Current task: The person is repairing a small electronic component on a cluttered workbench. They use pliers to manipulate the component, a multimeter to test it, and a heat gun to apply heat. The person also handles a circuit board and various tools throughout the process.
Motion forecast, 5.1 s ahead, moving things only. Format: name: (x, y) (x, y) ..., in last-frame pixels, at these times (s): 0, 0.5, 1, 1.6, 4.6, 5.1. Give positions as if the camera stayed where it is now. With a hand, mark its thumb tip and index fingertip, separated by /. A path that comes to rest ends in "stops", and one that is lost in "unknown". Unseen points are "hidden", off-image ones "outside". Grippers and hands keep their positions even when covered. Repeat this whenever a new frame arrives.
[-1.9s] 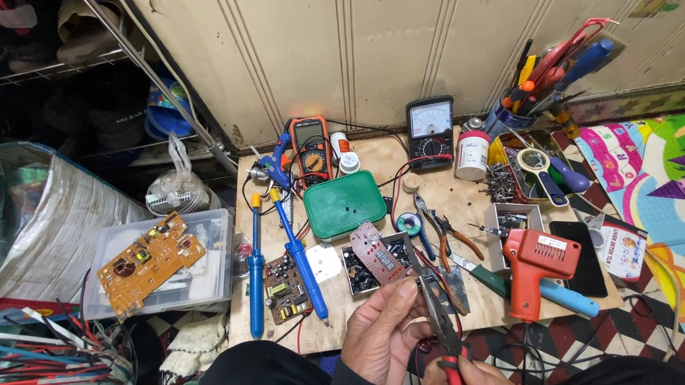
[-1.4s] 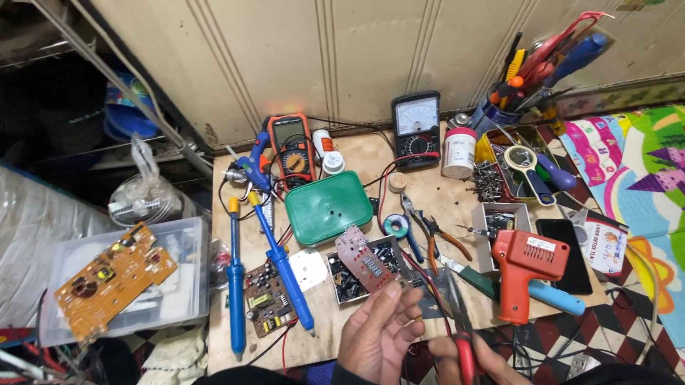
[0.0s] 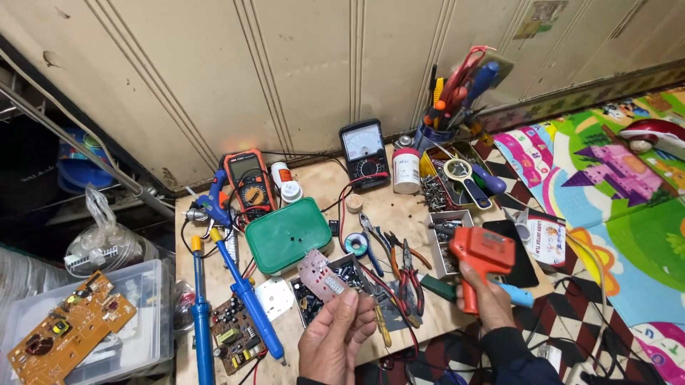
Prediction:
orange soldering gun: (481, 255) (514, 272) (495, 270) (504, 274) hidden hidden
left hand: (349, 300)/(361, 296) (351, 301)/(361, 295) (347, 307)/(353, 299) (348, 307)/(355, 302) (339, 306)/(345, 304) (339, 306)/(347, 304)
right hand: (464, 268)/(460, 282) (482, 291)/(483, 306) (471, 289)/(476, 309) (477, 291)/(478, 313) unknown

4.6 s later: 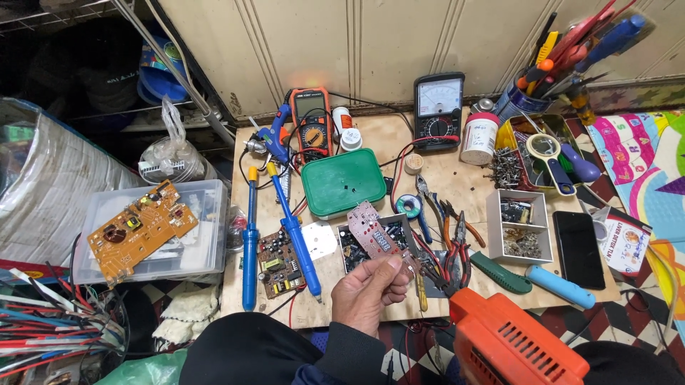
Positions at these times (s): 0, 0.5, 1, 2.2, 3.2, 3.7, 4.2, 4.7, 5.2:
orange soldering gun: hidden hidden (536, 333) (543, 256) (541, 245) stops
small black electronic component: (402, 255) (402, 255) (401, 256) (302, 249) (269, 256) (307, 273) (349, 288) (395, 295) (430, 302)
red multimeter probe: hidden hidden hidden hidden hidden hidden (391, 326) (437, 309) (447, 310)
black multimeter probe: hidden hidden hidden hidden hidden hidden (406, 331) (451, 299) (463, 299)
left hand: (392, 264)/(397, 263) (392, 263)/(399, 263) (391, 265)/(402, 263) (289, 261)/(309, 254) (256, 269)/(273, 260) (297, 283)/(315, 273) (336, 300)/(344, 289) (386, 308)/(383, 291) (431, 318)/(416, 278)

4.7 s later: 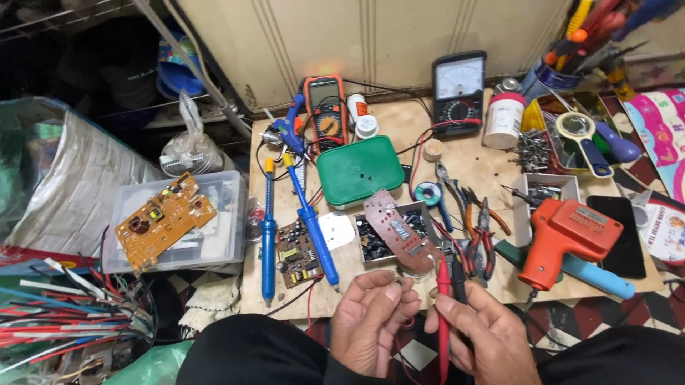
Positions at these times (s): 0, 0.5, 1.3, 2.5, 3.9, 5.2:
small black electronic component: (400, 281) (434, 286) (446, 281) (399, 265) (403, 270) (401, 283)
red multimeter probe: (443, 294) (454, 295) (460, 300) (432, 314) (415, 322) hidden
black multimeter probe: (458, 284) (471, 284) (474, 290) (448, 306) (426, 303) (416, 295)
left hand: (390, 294)/(388, 277) (435, 303)/(418, 262) (446, 297)/(440, 273) (388, 274)/(391, 258) (404, 282)/(398, 266) (401, 299)/(397, 279)
right hand: (448, 303)/(436, 311) (463, 304)/(449, 301) (470, 311)/(452, 305) (438, 324)/(425, 302) (416, 318)/(407, 307) (421, 308)/(408, 279)

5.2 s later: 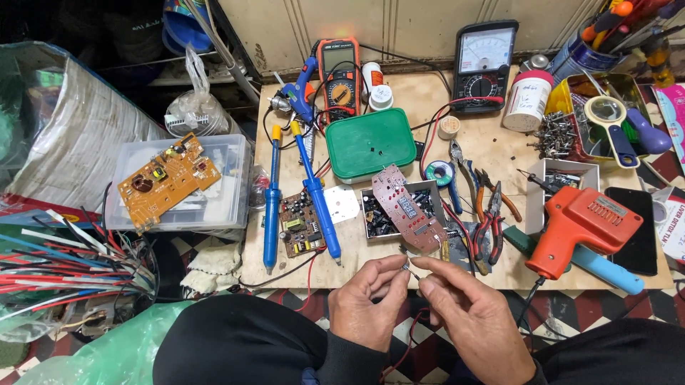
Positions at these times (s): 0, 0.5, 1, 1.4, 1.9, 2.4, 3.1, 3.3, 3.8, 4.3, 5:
small black electronic component: (408, 266) (409, 267) (409, 272) (397, 270) (393, 268) (393, 270) (395, 274) stops
red multimeter probe: hidden (397, 327) (386, 309) (379, 299) (372, 289) (376, 288) (383, 289) stops
left hand: (406, 282)/(403, 262) (405, 286)/(392, 256) (427, 351)/(441, 367) (372, 281)/(377, 268) (385, 280)/(384, 277) (386, 279)/(388, 275) (390, 283)/(389, 281) stops
right hand: (426, 293)/(415, 262) (428, 290)/(413, 270) (424, 292)/(411, 276) (407, 286)/(400, 272) (403, 282)/(396, 270) (402, 284)/(396, 273) (405, 288)/(400, 277) stops

